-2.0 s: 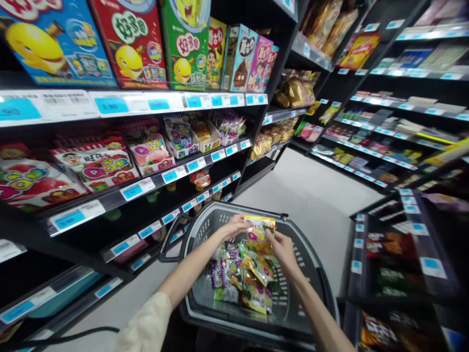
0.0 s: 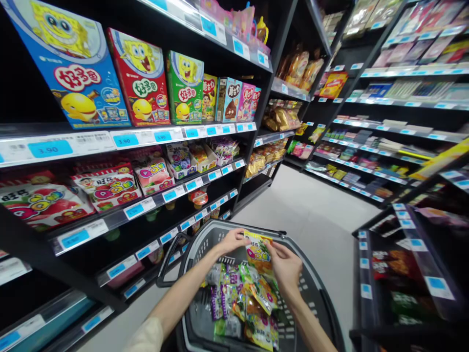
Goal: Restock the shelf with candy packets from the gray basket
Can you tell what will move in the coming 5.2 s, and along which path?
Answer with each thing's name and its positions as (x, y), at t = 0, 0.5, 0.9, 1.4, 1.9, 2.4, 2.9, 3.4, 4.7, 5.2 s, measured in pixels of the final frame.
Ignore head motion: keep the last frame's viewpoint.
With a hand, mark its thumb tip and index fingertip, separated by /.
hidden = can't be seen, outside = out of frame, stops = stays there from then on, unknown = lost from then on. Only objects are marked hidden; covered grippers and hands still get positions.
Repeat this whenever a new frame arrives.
yellow QQ candy packet: (257, 248) (242, 206) (206, 143) (202, 152) stops
left hand: (253, 243)/(251, 237) (237, 201)/(235, 201) (202, 146)/(202, 146) (198, 151)/(195, 145) (213, 167)/(207, 167) (214, 168)/(209, 164) (238, 205)/(241, 201) (233, 240)/(236, 237) unknown
right hand: (265, 242)/(269, 242) (262, 240)/(263, 242) (262, 242)/(261, 244) (263, 245)/(262, 247) (260, 246)/(258, 248) (259, 247)/(257, 249) (257, 251)/(254, 248) (259, 257)/(256, 251) (256, 269)/(253, 264) (254, 270)/(253, 267)

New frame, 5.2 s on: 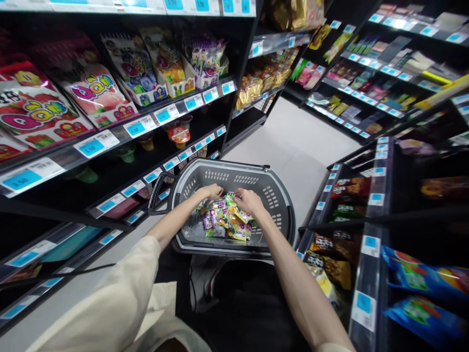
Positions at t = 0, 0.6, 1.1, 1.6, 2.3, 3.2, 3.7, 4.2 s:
left hand: (217, 198)/(219, 197) (232, 173)/(228, 171) (233, 186)/(236, 172) (241, 181)/(241, 180) (234, 168)/(235, 175) (231, 164)/(231, 173) stops
right hand: (235, 198)/(235, 195) (252, 180)/(252, 181) (252, 175)/(250, 176) (250, 174)/(248, 174) (245, 176)/(243, 177) (238, 177)/(238, 180) stops

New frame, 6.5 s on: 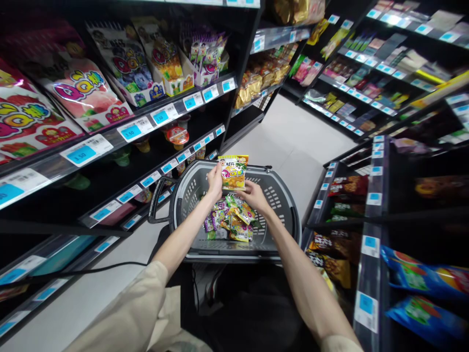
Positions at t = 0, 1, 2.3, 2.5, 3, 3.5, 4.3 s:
yellow QQ candy packet: (233, 173) (243, 168) (167, 57) (168, 59) (173, 65) (175, 68) (170, 67)
left hand: (220, 160)/(224, 166) (230, 160)/(232, 162) (160, 54)/(159, 43) (164, 56)/(159, 50) (161, 52)/(162, 45) (169, 68)/(162, 50) (183, 75)/(181, 81)
right hand: (234, 190)/(236, 182) (253, 177)/(255, 173) (252, 180)/(247, 177) (251, 181)/(247, 180) (247, 183)/(243, 183) (244, 185)/(240, 184) (246, 187)/(241, 184)

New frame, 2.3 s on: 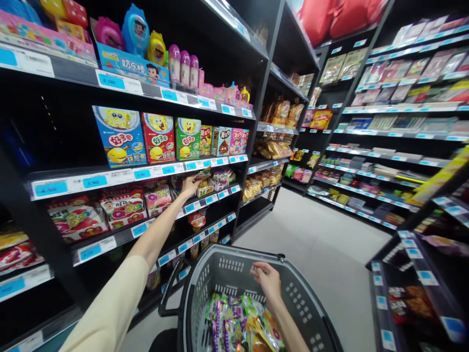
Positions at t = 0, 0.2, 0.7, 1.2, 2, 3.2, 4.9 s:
left hand: (200, 181)/(200, 176) (201, 180)/(199, 178) (200, 179)/(201, 175) (202, 184)/(200, 177) (209, 188)/(207, 189) (225, 202)/(227, 195) (239, 262)/(242, 259)
right hand: (257, 267)/(254, 265) (257, 269)/(254, 268) (253, 271)/(251, 271) (250, 272)/(248, 272) (252, 275)/(248, 272) (256, 281)/(251, 275) (239, 287)/(243, 272)

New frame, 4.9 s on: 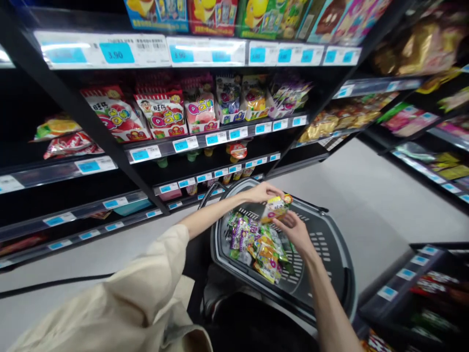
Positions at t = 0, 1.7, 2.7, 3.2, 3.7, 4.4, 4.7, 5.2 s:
yellow QQ candy packet: (276, 208) (263, 100) (262, 93) stops
purple QQ candy packet: hidden hidden hidden hidden hidden (268, 203) (277, 195) (315, 196)
left hand: (281, 202)/(285, 201) (268, 87)/(260, 89) (295, 150)/(297, 141) (254, 245)/(258, 241) (270, 240)/(268, 240) (276, 194)/(281, 182) (276, 197)/(274, 188) (329, 195)/(316, 192)
right hand: (272, 221)/(278, 210) (287, 214)/(284, 216) (273, 237)/(272, 236) (274, 241)/(275, 238) (273, 238)/(272, 233) (265, 208)/(266, 204) (275, 201)/(275, 198) (295, 196)/(317, 195)

